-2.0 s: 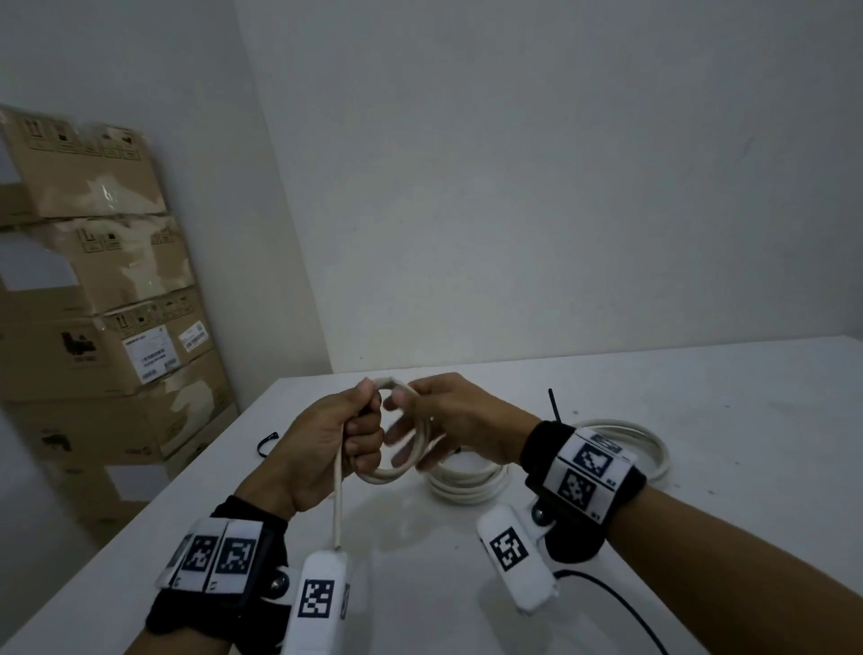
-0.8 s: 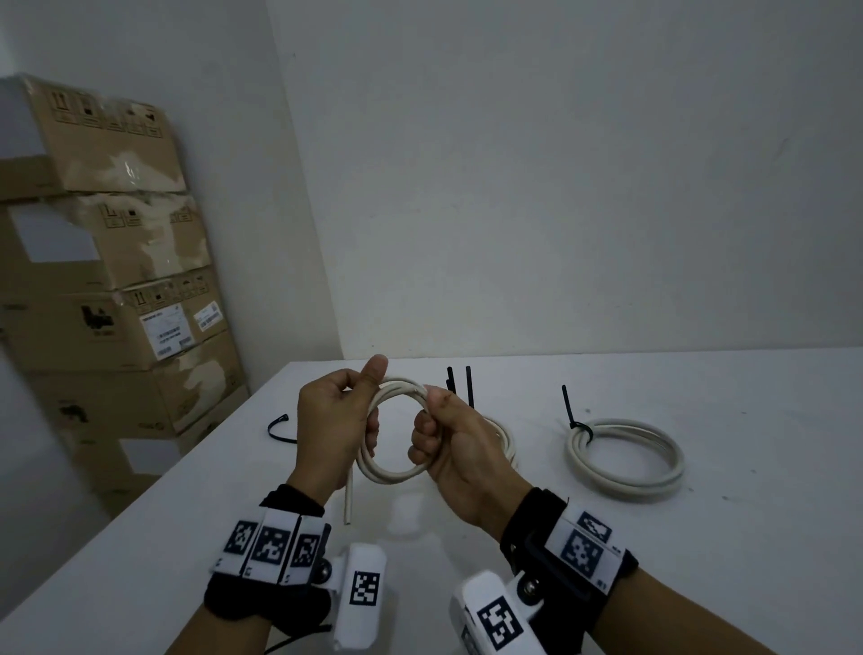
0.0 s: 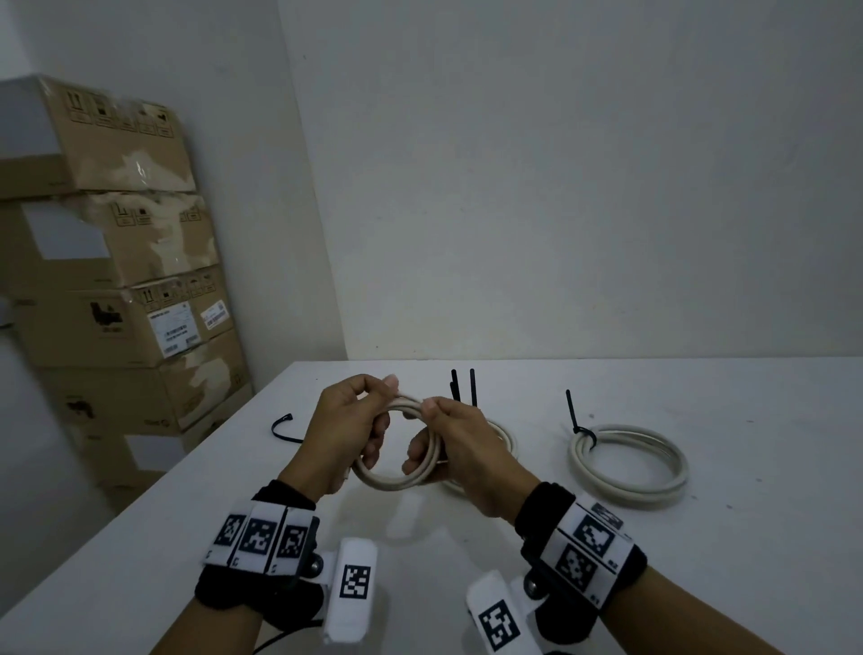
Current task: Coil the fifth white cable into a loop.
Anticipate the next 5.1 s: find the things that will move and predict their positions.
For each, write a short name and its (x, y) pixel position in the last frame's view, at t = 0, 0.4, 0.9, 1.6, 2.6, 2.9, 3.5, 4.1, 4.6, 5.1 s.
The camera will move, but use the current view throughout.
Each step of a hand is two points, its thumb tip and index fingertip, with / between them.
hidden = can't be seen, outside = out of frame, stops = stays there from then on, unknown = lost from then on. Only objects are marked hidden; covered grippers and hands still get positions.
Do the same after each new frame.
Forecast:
white cable coil: (396, 443) (406, 443) (410, 443) (412, 458) (324, 462) (328, 464) (344, 473) (334, 470) (248, 488) (188, 487)
left hand: (394, 375)/(394, 405) (403, 380)/(401, 406) (390, 371)/(400, 424) (401, 371)/(401, 430) (313, 394)/(299, 442) (317, 397)/(304, 443) (336, 403)/(321, 449) (325, 402)/(310, 449) (242, 412)/(230, 464) (185, 424)/(181, 463)
right hand: (424, 398)/(404, 417) (434, 397)/(413, 400) (440, 388)/(426, 413) (427, 387)/(420, 417) (346, 438)/(341, 456) (345, 436)/(349, 460) (351, 461)/(359, 472) (355, 455)/(354, 455) (301, 429)/(306, 444) (294, 443)/(298, 434)

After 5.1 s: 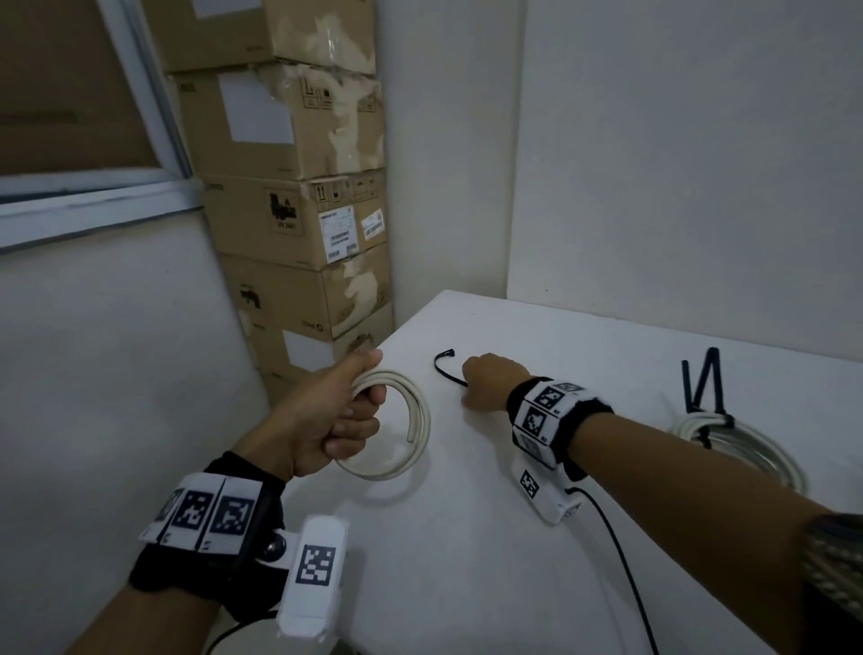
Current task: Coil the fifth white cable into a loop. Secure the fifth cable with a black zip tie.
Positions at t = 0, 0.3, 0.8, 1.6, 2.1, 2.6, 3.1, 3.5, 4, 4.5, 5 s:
white cable coil: (382, 424) (385, 416) (498, 401) (656, 447) (672, 457) (671, 463) (670, 430) (678, 443) (685, 450) (652, 434) (683, 449)
black zip tie: (444, 371) (452, 374) (638, 442) (841, 537) outside (855, 538) (749, 514) (718, 479) (729, 478) (683, 416) (706, 424)
left hand: (379, 349)/(378, 396) (381, 343)/(380, 390) (487, 316)/(488, 375) (657, 335)/(667, 418) (689, 348)/(657, 400) (645, 385)/(668, 432) (648, 352)/(664, 395) (674, 365)/(649, 401) (672, 372)/(669, 427) (629, 369)/(662, 392) (685, 389)/(700, 362)
right hand: (469, 389)/(470, 379) (481, 386)/(488, 391) (623, 396)/(597, 362) (774, 364)/(757, 396) (675, 410)/(732, 445) (708, 385)/(694, 397) (700, 453)/(703, 467) (682, 456)/(680, 451) (702, 419)/(720, 417) (728, 452)/(698, 451) (723, 389)/(705, 439)

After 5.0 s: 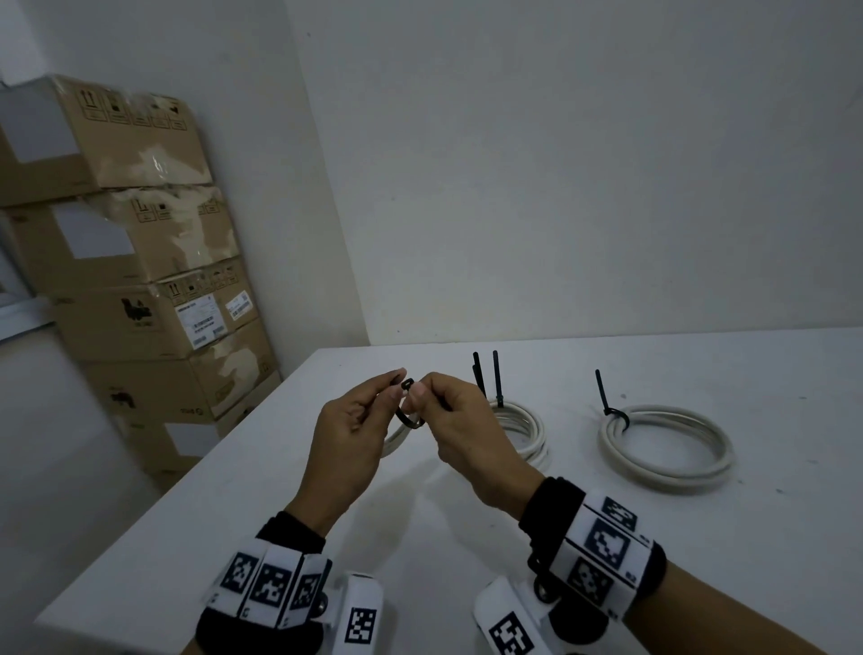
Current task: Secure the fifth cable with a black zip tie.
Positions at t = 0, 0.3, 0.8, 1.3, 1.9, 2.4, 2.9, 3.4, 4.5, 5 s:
white cable coil: (402, 427) (401, 427) (408, 431) (411, 431) (412, 431) (414, 430) (418, 427) (420, 429) (429, 468) (457, 446)
black zip tie: (407, 406) (410, 402) (418, 410) (419, 404) (421, 403) (422, 403) (426, 401) (428, 406) (441, 409) (466, 387)
left hand: (394, 387)/(404, 367) (396, 391)/(407, 368) (404, 395)/(417, 374) (409, 391)/(427, 373) (404, 384)/(422, 371) (409, 388)/(425, 369) (413, 389)/(430, 369) (415, 392)/(430, 370) (434, 409)/(456, 400) (456, 362)/(468, 362)
right hand: (413, 381)/(410, 417) (418, 381)/(408, 407) (419, 382)/(418, 419) (424, 380)/(419, 410) (432, 378)/(426, 409) (429, 380)/(424, 407) (436, 376)/(430, 407) (434, 382)/(426, 409) (440, 373)/(443, 383) (445, 347)/(449, 355)

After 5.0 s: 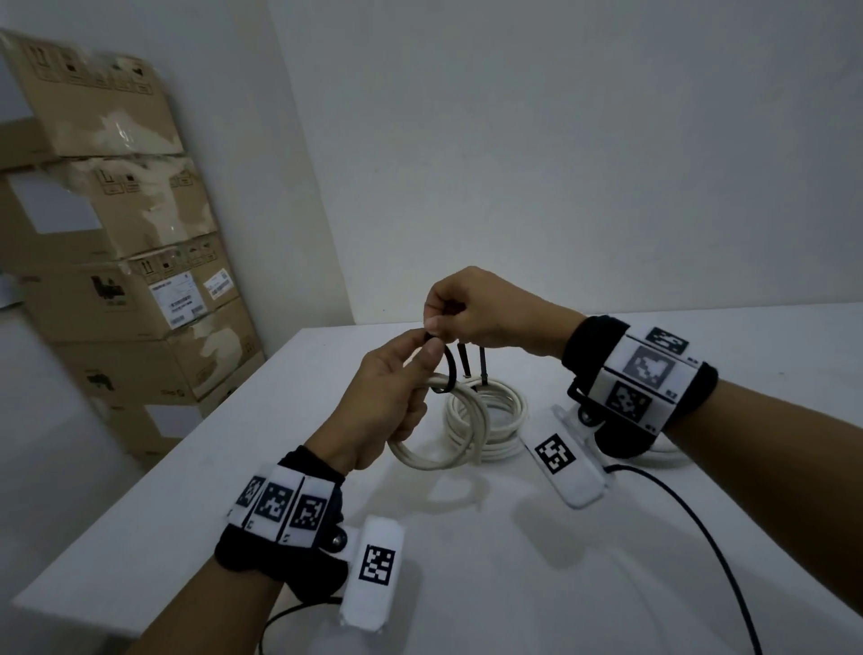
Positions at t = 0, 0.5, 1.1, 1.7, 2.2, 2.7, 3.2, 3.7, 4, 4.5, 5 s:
white cable coil: (437, 424) (448, 409) (455, 415) (455, 423) (445, 416) (440, 399) (413, 392) (424, 405) (425, 398) (440, 383) (444, 369)
black zip tie: (446, 365) (451, 332) (435, 325) (439, 335) (428, 328) (379, 322) (349, 322) (356, 334) (360, 334) (373, 327) (397, 301)
left hand: (436, 338)/(449, 338) (444, 339)/(460, 330) (427, 358)/(448, 362) (439, 369)/(463, 370) (427, 348)/(450, 373) (401, 335)/(426, 356) (370, 333)/(388, 346) (373, 345)/(389, 359) (376, 345)/(394, 359) (394, 364)/(415, 341) (406, 370)/(427, 371)
right hand: (425, 323)/(429, 332) (450, 282)/(465, 303) (419, 301)/(426, 323) (425, 308)/(433, 329) (414, 303)/(419, 321) (428, 290)/(428, 311) (441, 360)/(441, 366) (431, 378)/(435, 398) (438, 370)/(442, 387) (455, 352)/(456, 364) (466, 354)/(466, 365)

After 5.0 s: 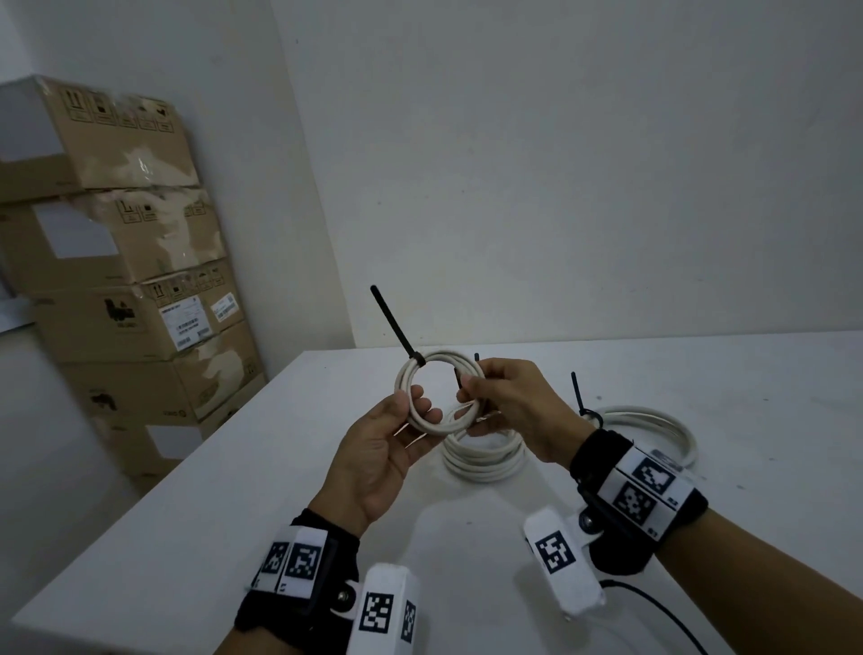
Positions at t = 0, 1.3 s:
white cable coil: (441, 392) (484, 427)
black zip tie: (398, 327) (460, 388)
left hand: (405, 393)/(425, 393) (465, 423)/(453, 417)
right hand: (462, 378)/(461, 388) (512, 418)/(506, 421)

